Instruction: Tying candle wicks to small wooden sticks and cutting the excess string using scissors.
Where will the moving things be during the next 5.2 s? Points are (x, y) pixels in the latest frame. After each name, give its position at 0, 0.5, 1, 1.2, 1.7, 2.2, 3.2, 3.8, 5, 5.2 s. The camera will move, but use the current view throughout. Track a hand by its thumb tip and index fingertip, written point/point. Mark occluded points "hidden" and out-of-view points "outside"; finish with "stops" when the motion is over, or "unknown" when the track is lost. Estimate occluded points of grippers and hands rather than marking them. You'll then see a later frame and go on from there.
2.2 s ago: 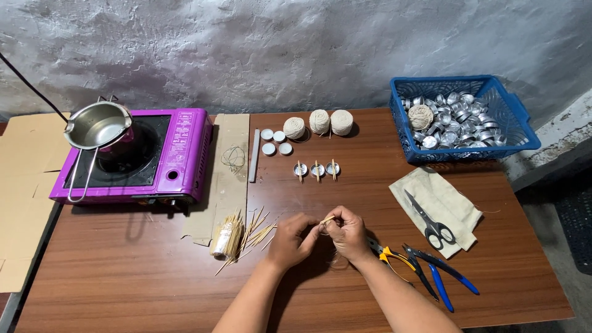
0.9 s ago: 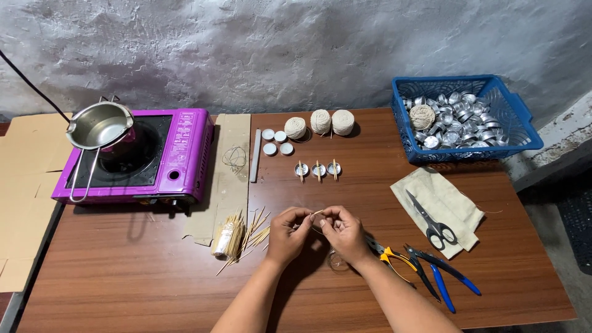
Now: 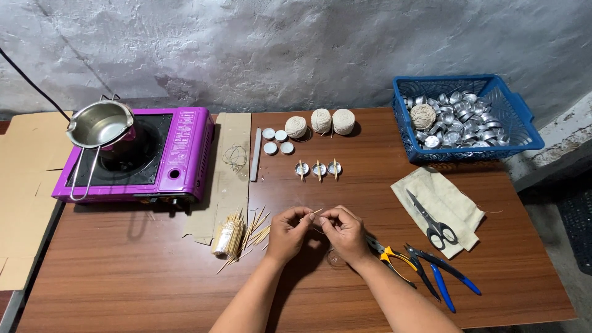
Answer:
right hand: (323, 218)/(322, 216) (321, 219)/(321, 220) (321, 224)/(319, 227) (321, 223)/(321, 226) (327, 219)/(325, 217) (322, 219)/(320, 218) (324, 221)/(323, 222) (323, 219)/(322, 220) (321, 221)/(314, 207) (317, 222)/(314, 210)

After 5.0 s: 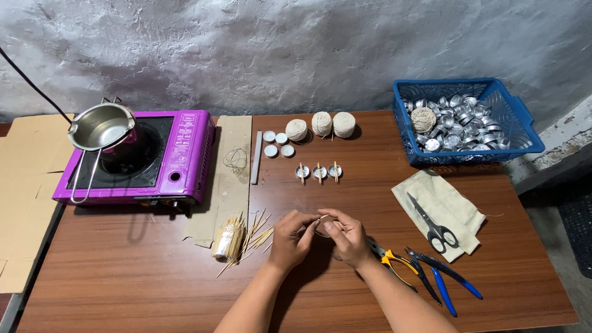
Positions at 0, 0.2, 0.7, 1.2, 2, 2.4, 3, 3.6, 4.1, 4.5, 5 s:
right hand: (322, 224)/(315, 210) (318, 225)/(315, 212) (319, 219)/(315, 214) (321, 219)/(317, 217) (319, 221)/(317, 216) (321, 222)/(318, 221) (326, 224)/(325, 226) (322, 223)/(319, 223) stops

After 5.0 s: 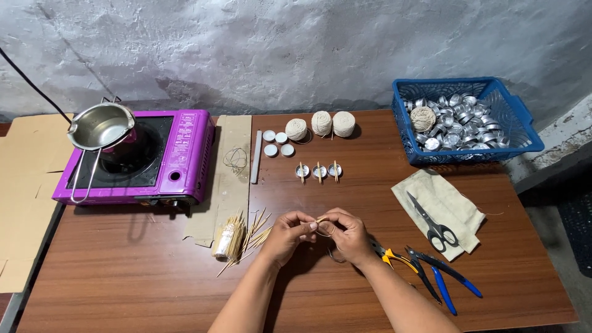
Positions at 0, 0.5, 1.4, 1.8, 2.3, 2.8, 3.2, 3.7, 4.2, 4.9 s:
small wooden stick with wick: (320, 221) (322, 220) (323, 217) (322, 219) (324, 221) (327, 223) (327, 220) (327, 219) (318, 214) (312, 210)
coil of thin string: (337, 254) (337, 257) (339, 260) (341, 265) (339, 266) (336, 265) (336, 263) (337, 264) (333, 262) (337, 256)
left hand: (316, 225)/(315, 220) (322, 227)/(319, 220) (321, 224)/(320, 221) (320, 224)/(320, 223) (318, 226)/(319, 227) (326, 230)/(324, 223) (324, 226)/(325, 220) (322, 225)/(326, 219) (315, 216)/(317, 214) (308, 215)/(310, 212)

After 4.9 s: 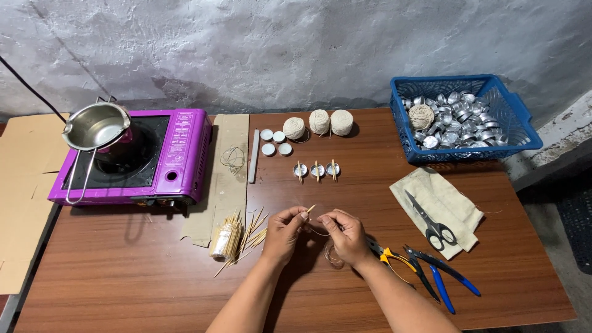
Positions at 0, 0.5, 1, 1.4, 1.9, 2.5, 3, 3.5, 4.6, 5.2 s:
small wooden stick with wick: (310, 210) (309, 211) (313, 214) (319, 217) (321, 225) (320, 233) (315, 217) (313, 216) (315, 216) (317, 220)
left hand: (306, 214)/(308, 212) (307, 214)/(308, 212) (309, 215)/(311, 212) (316, 218)/(317, 216) (316, 228)/(318, 226) (315, 235)/(318, 231) (312, 220)/(314, 217) stops
right hand: (324, 215)/(317, 220) (330, 213)/(322, 216) (325, 218)/(320, 209) (321, 220)/(319, 218) (322, 218)/(319, 218) (321, 228)/(319, 230) (316, 220)/(313, 222) stops

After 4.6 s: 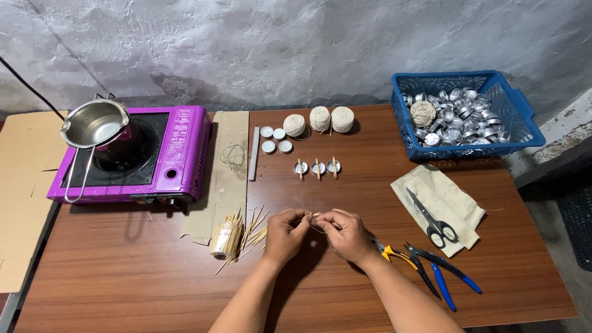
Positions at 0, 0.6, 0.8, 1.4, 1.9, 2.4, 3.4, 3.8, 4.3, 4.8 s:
left hand: (313, 218)/(315, 216) (313, 220)/(315, 218) (314, 221)/(316, 219) (314, 227)/(316, 226) (311, 216)/(314, 215) (314, 220)/(317, 219) (318, 225)/(316, 234) (316, 223)/(316, 232) (315, 224)/(315, 233) (315, 220)/(318, 219)

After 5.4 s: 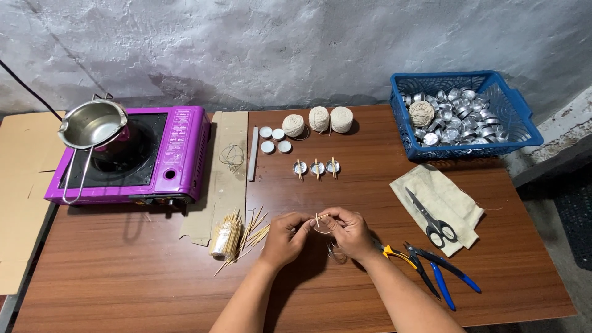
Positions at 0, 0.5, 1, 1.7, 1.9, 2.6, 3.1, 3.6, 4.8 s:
coil of thin string: (336, 250) (336, 250) (340, 237) stops
black-handled scissors: (431, 220) (431, 220) (431, 220) (431, 223) (427, 218) (369, 264) (338, 265) (338, 262) (428, 215)
right hand: (320, 216)/(316, 215) (324, 215)/(319, 215) (362, 211)/(357, 192) (444, 242)/(447, 225) (436, 240)/(437, 221) (372, 291)/(359, 267) (344, 280)/(326, 274) (341, 275)/(326, 270) (427, 235)/(431, 219)

